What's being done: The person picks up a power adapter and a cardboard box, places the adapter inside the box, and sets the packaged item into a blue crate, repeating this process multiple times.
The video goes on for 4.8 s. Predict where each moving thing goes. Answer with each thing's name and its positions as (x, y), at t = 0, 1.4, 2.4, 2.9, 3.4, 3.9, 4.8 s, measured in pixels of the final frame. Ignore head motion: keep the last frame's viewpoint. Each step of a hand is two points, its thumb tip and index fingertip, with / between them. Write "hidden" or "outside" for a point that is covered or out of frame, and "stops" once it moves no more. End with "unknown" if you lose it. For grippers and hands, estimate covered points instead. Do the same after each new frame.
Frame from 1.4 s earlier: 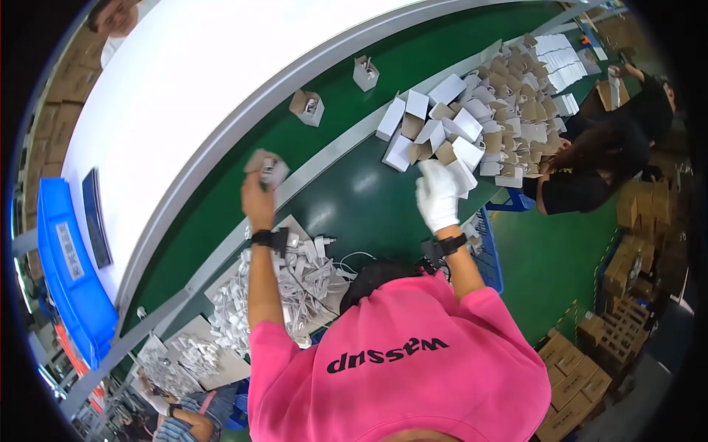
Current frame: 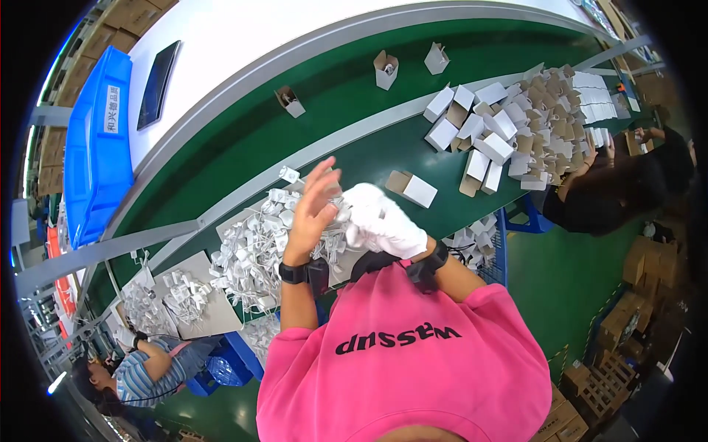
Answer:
small white cardboard box: (413, 189) (413, 189) (409, 185) (399, 185) (396, 192) (397, 194) (320, 115)
white power adapter with cable: (356, 206) (395, 209) (412, 199) (400, 197) (398, 197) (396, 197) (319, 116)
left hand: (351, 217)/(352, 191) (373, 208)/(379, 199) (401, 199)/(398, 189) (392, 203)/(391, 188) (392, 207)/(391, 190) (390, 205)/(390, 189) (324, 127)/(303, 116)
right hand: (364, 222)/(346, 199) (387, 229)/(388, 197) (407, 214)/(415, 181) (396, 203)/(402, 179) (395, 197)/(400, 191) (408, 200)/(407, 193) (413, 171)/(411, 161)

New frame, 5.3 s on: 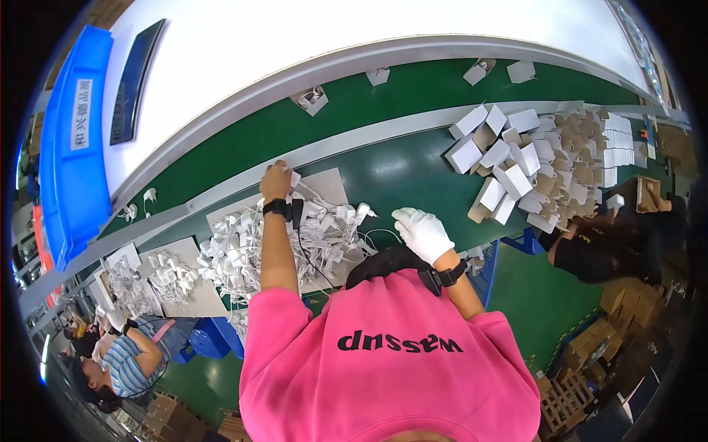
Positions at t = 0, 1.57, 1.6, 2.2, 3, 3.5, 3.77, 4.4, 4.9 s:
small white cardboard box: (487, 199) (487, 199) (487, 199) (487, 199) (488, 195) (439, 212) (423, 201) (425, 205) (429, 204)
white power adapter with cable: (290, 177) (451, 269) (454, 270) (474, 267) (467, 213) (472, 232) (474, 231) (430, 218) (430, 216)
left hand: (290, 170)/(283, 161) (414, 234)/(417, 227) (414, 232)/(416, 225) (426, 229)/(431, 225) (410, 227)/(413, 219) (406, 222)/(413, 198) (403, 211)/(404, 181) (399, 215)/(405, 199) (404, 217)/(408, 199)
right hand: (400, 225)/(400, 214) (412, 256)/(438, 230) (410, 255)/(435, 228) (426, 251)/(430, 228) (440, 209)/(456, 198) (449, 223)/(441, 208) (442, 232)/(438, 208) (408, 215)/(414, 201) (416, 209)/(422, 200)

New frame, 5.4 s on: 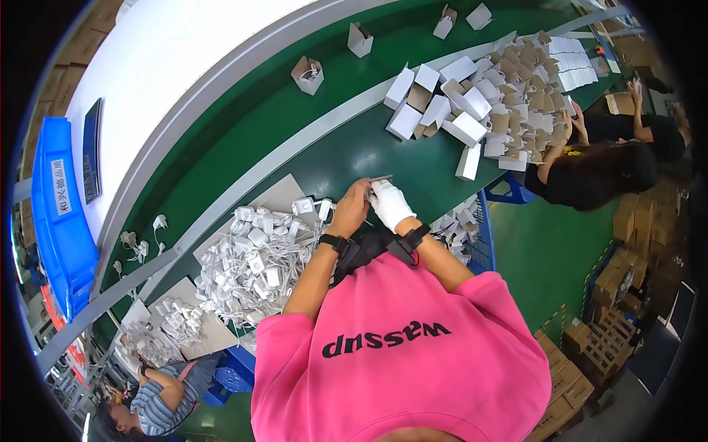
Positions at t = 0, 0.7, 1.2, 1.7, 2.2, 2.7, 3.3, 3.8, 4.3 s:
small white cardboard box: (378, 187) (347, 128) (250, 116) stops
small white cardboard box: (434, 115) (434, 115) (445, 115) (377, 185) (369, 181) stops
white power adapter with cable: (375, 191) (348, 126) (252, 114) stops
white power adapter with cable: (303, 206) (303, 206) (303, 206) (306, 202) (355, 211) (412, 195) (367, 225) (380, 207) (414, 183)
left hand: (367, 201)/(366, 183) (336, 156)/(335, 143) (250, 159)/(236, 145) (306, 210)/(311, 191) (358, 228)/(354, 204) (365, 240)/(367, 221) (357, 217)/(359, 197) (361, 210)/(360, 198) (356, 196)/(362, 171)
right hand: (371, 193)/(372, 188) (373, 180)/(367, 167) (431, 135)/(434, 134) (395, 180)/(391, 174) (362, 222)/(346, 205) (409, 212)/(405, 181) (360, 238)/(361, 203) (376, 224)/(370, 202) (402, 191)/(413, 166)

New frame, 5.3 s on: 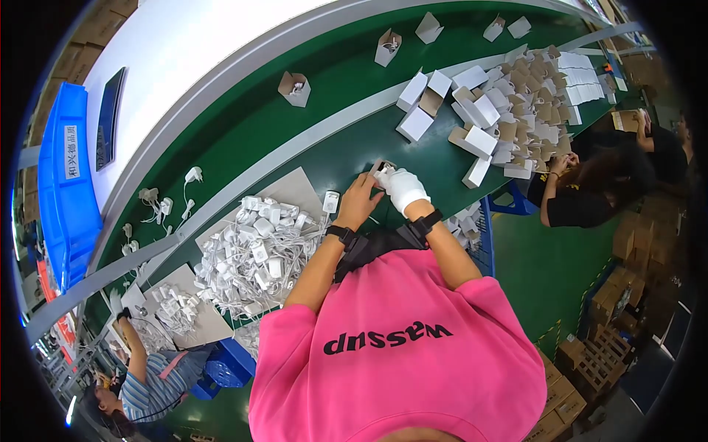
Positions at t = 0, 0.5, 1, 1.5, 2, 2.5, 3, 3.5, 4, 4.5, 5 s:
small white cardboard box: (382, 171) (380, 171) (383, 177) (390, 180) (388, 177) (364, 145) (315, 122) (266, 104) stops
small white cardboard box: (415, 124) (415, 124) (415, 124) (415, 124) (415, 124) (415, 124) (414, 127) (375, 169) (355, 171) stops
white power adapter with cable: (385, 176) (382, 174) (383, 179) (391, 183) hidden hidden hidden (268, 101) stops
white power adapter with cable: (331, 202) (331, 202) (331, 202) (331, 202) (331, 202) (331, 202) (331, 202) (331, 202) (355, 218) (404, 193) (385, 225)
left hand: (377, 195)/(374, 185) (378, 194)/(375, 181) (380, 192)/(381, 180) (383, 193)/(389, 177) (386, 194)/(392, 177) (362, 167)/(367, 152) (241, 141)/(232, 134) (326, 206)/(323, 183) (358, 225)/(339, 186) (384, 249)/(386, 221) (359, 231)/(357, 222)
right hand: (385, 187)/(390, 177) (384, 180)/(381, 174) (394, 191)/(392, 181) (393, 193)/(394, 189) (396, 185)/(398, 188) (389, 185)/(385, 175) (417, 136)/(424, 115) (385, 187)/(377, 175) (355, 231)/(351, 214) (407, 196)/(399, 178) (379, 238)/(382, 207)

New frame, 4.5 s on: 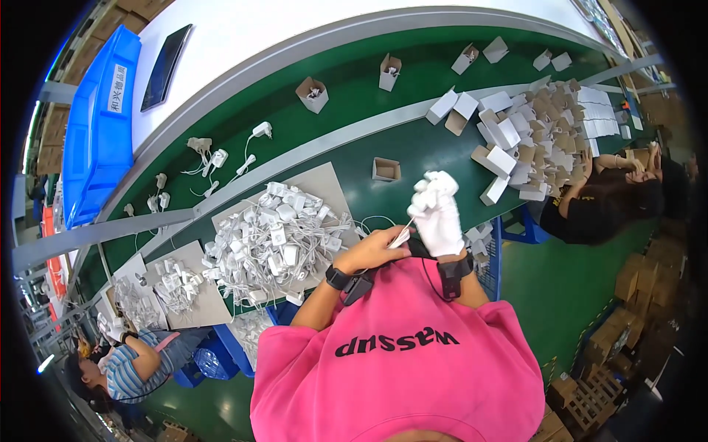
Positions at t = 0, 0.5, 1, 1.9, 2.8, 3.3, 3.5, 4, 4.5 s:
small white cardboard box: (386, 170) (386, 170) (386, 170) (386, 170) (390, 176) (394, 186) (393, 185) (397, 190) (392, 181)
white power adapter with cable: (429, 193) (408, 223) (392, 234) (422, 189) (397, 186) (395, 194) (395, 191) (396, 194) hidden
left hand: (403, 247)/(407, 222) (381, 225)/(381, 217) (389, 226)/(388, 218) (405, 207)/(415, 182) (386, 194)/(386, 182) (386, 201)/(388, 188) (384, 202)/(387, 188) (385, 204)/(389, 188) (384, 195)/(386, 180)
right hand: (433, 194)/(427, 178) (401, 234)/(407, 205) (386, 258)/(390, 217) (418, 194)/(419, 180) (395, 201)/(398, 171) (389, 199)/(397, 189) (390, 194)/(397, 188) (396, 207)/(390, 198) (399, 208)/(395, 186)

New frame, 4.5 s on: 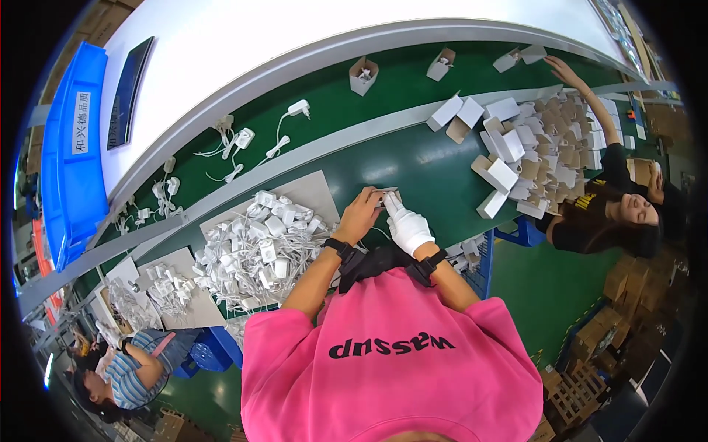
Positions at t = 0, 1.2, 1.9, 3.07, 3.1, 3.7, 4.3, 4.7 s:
small white cardboard box: (386, 199) (357, 83) stops
small white cardboard box: (496, 173) (496, 173) (496, 173) (496, 173) (496, 173) (496, 173) (469, 160) (438, 170)
white power adapter with cable: (299, 107) (304, 147) (468, 236) (423, 274) (425, 276) (494, 210) (500, 185) (473, 182)
left hand: (377, 208)/(379, 193) (306, 150)/(309, 159) (393, 234)/(395, 222) (374, 237)/(380, 230) (376, 236)/(382, 230) (397, 226)/(401, 215) (406, 202)/(408, 198) (413, 194)/(407, 182)
right hand: (392, 221)/(389, 198) (392, 224)/(391, 208) (450, 228)/(461, 193) (385, 272)/(388, 239) (385, 272)/(388, 237) (454, 211)/(463, 188) (471, 193)/(477, 176) (444, 195)/(449, 176)

